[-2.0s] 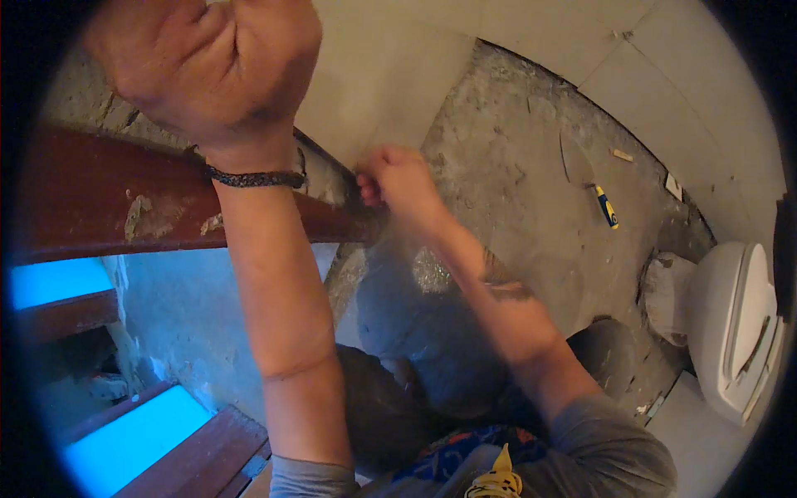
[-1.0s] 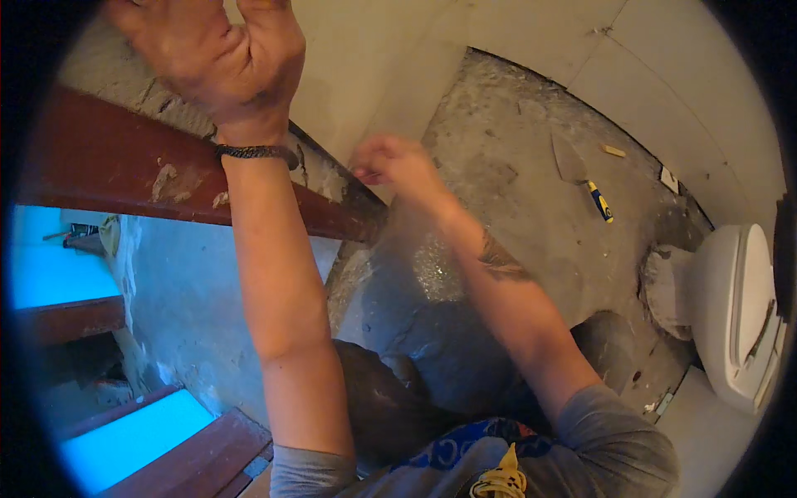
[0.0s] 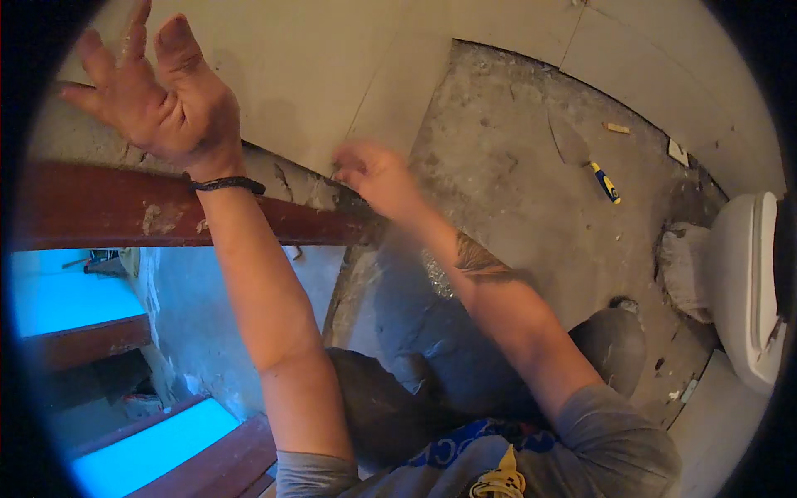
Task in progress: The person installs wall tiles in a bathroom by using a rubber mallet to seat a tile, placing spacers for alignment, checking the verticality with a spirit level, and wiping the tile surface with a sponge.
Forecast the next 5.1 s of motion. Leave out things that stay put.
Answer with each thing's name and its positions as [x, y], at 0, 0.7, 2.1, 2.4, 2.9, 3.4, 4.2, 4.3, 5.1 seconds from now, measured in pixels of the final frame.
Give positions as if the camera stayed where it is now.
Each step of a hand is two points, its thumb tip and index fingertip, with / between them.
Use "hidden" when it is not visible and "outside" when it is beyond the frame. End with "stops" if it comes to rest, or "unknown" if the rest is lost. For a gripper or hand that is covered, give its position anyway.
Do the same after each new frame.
left hand: [186, 10]/outside [172, 29]/outside [183, 15]/outside [178, 20]/outside unknown
right hand: [347, 165]/[340, 154] [341, 174]/[338, 158] [336, 168]/[337, 162] [337, 166]/[337, 161] [372, 151]/[370, 149] [408, 143]/[404, 144] [424, 129]/[418, 136] [426, 128]/[420, 134] [502, 110]/[495, 106]

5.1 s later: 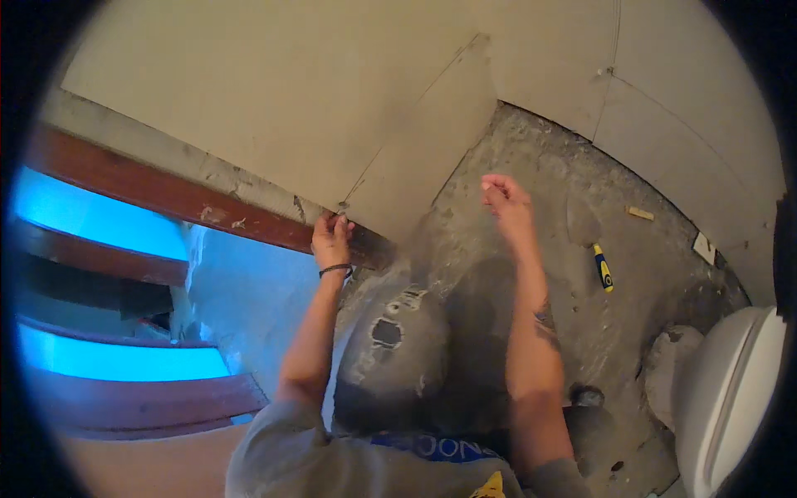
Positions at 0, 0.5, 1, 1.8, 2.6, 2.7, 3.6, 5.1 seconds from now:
trowel with yellow and blue handle: [594, 244] [594, 244] [594, 244] hidden [600, 263] [601, 261] [527, 150] [513, 98]
left hand: [346, 215]/[339, 210] [358, 226]/[356, 221] [371, 243]/[368, 226] [347, 258]/[334, 240] [445, 164]/[438, 152] [466, 153]/[454, 141] [551, 169]/[548, 170] [533, 104]/[540, 102]
right hand: [487, 184]/[486, 178] [460, 214]/[460, 191] [612, 237]/[618, 221] [500, 96]/[499, 85] [603, 299]/[614, 296] [604, 295]/[613, 293] [549, 104]/[551, 108] [500, 83]/[497, 79]

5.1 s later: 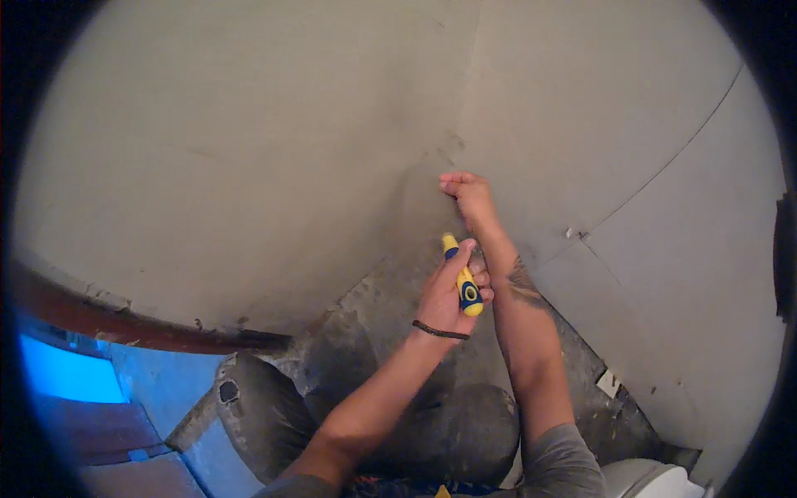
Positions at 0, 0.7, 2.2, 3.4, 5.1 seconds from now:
trowel with yellow and blue handle: [445, 233] [460, 224] [469, 224] [435, 309] hidden
left hand: [465, 247]/[475, 244] [478, 228]/[483, 229] [454, 225]/[464, 230] [433, 321]/[433, 324] [450, 314]/[450, 317]
right hand: [443, 182]/[442, 175] [446, 172]/[447, 170] [440, 148]/[435, 146] [408, 166]/[412, 184] [433, 239]/[436, 229]

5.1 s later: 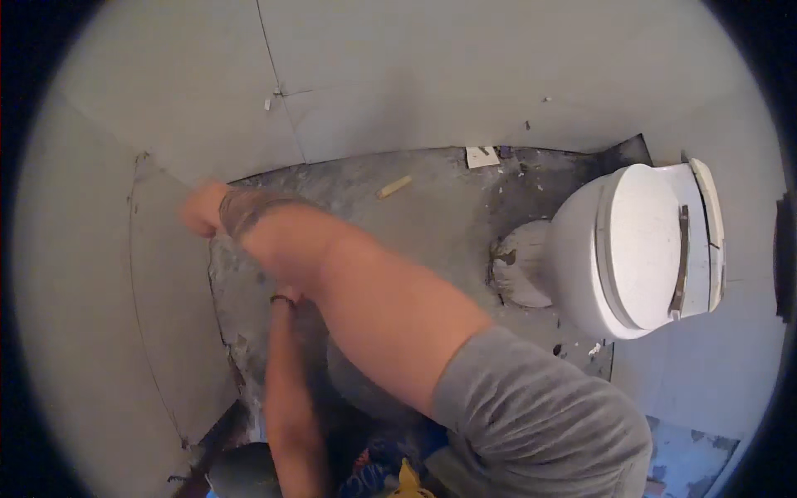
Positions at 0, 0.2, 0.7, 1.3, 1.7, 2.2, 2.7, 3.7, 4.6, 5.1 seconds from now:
left hand: [294, 252]/[300, 254] [251, 280]/[255, 279] [238, 429]/[237, 408] outside outside/[454, 490] [592, 470]/[588, 452] [585, 424]/[581, 424] [376, 497]/[338, 486] [154, 421]/[143, 407] [216, 327]/[201, 304]
right hand: [207, 235]/[204, 225] [190, 257]/[183, 252] [418, 382]/[426, 359] [577, 496]/[576, 491] outside [585, 464]/[584, 456] [571, 426]/[565, 424] [630, 420]/[631, 426] [155, 307]/[170, 306] [167, 230]/[178, 233]

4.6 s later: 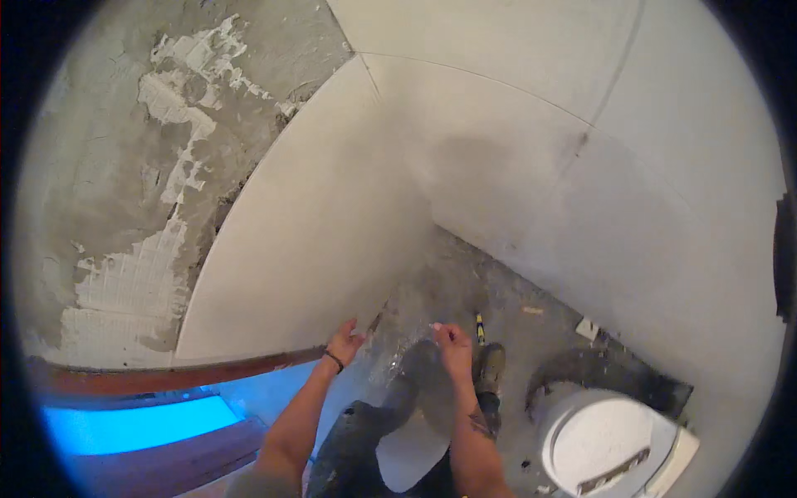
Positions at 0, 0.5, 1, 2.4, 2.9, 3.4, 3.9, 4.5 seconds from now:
left hand: [364, 333]/[354, 320] [415, 318]/[413, 300] [410, 267]/[403, 251] [399, 270]/[391, 255] [387, 253]/[390, 235] [358, 307]/[347, 285] [351, 316]/[324, 307] [335, 326]/[317, 326]
right hand: [437, 326]/[438, 326] [424, 258]/[426, 261] [416, 251]/[416, 251] [399, 261]/[399, 258] [388, 280]/[387, 281] [383, 286]/[384, 288] [391, 284]/[393, 289] [393, 281]/[394, 284]

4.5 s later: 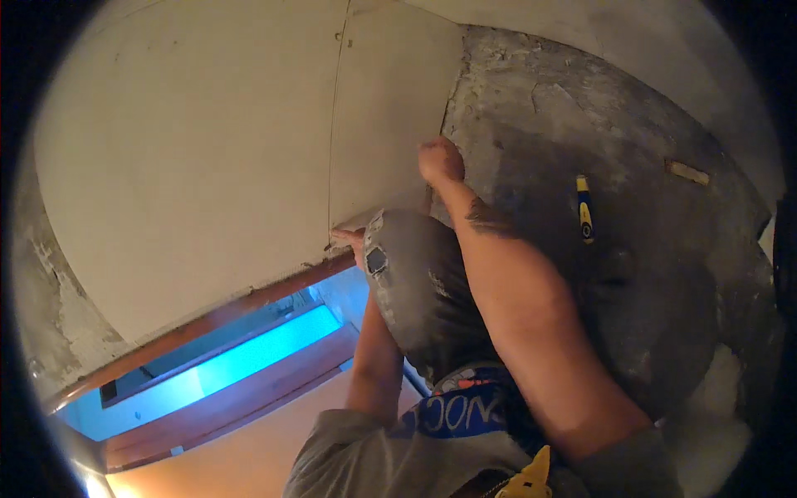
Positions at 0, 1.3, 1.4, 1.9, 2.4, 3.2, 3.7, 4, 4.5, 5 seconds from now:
dark spirit level: hidden hidden hidden hidden hidden hidden hidden hidden outside [335, 199]
left hand: [371, 228]/[347, 234] [343, 242]/[346, 242] [345, 242]/[349, 242] [347, 246]/[347, 242] [346, 245]/[346, 245] [358, 281]/[359, 271] [306, 332]/[307, 313] [295, 351]/[281, 335] [409, 378]/[420, 354] [355, 383]/[346, 377]
right hand: [420, 143]/[429, 146] [351, 184]/[366, 179] [359, 180]/[372, 176] [358, 183]/[376, 175] [365, 184]/[374, 175] [370, 192]/[392, 191] outside unknown

